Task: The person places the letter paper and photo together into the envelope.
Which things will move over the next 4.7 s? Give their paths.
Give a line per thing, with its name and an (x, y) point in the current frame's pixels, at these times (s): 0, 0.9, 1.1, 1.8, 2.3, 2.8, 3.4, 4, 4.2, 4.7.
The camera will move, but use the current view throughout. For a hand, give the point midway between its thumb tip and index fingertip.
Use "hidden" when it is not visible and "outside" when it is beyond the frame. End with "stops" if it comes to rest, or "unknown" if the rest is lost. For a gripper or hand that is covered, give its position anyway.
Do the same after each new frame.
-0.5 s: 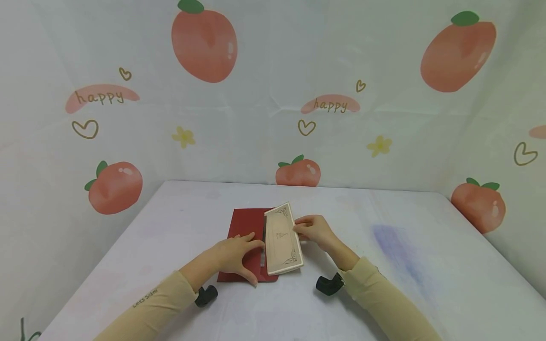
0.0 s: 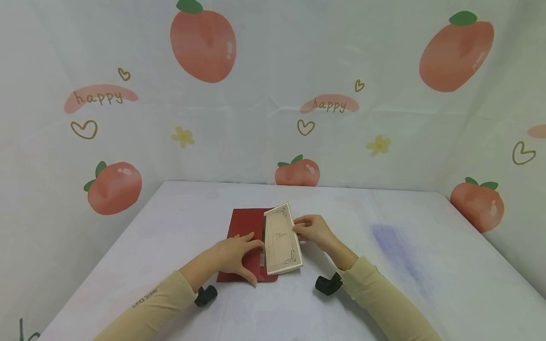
cream folded letter paper: (282, 238) (279, 240) (277, 240) (274, 240) (273, 241) stops
right hand: (291, 227) (289, 230) (287, 230) (282, 231) (280, 232) (278, 233) (276, 233) stops

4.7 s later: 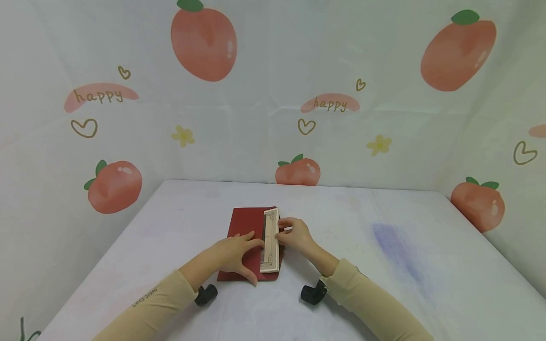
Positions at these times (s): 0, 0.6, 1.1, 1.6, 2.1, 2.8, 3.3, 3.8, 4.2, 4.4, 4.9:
right hand: (274, 232) (272, 232) (270, 233) (268, 232) (267, 233) (265, 234) (264, 234) stops

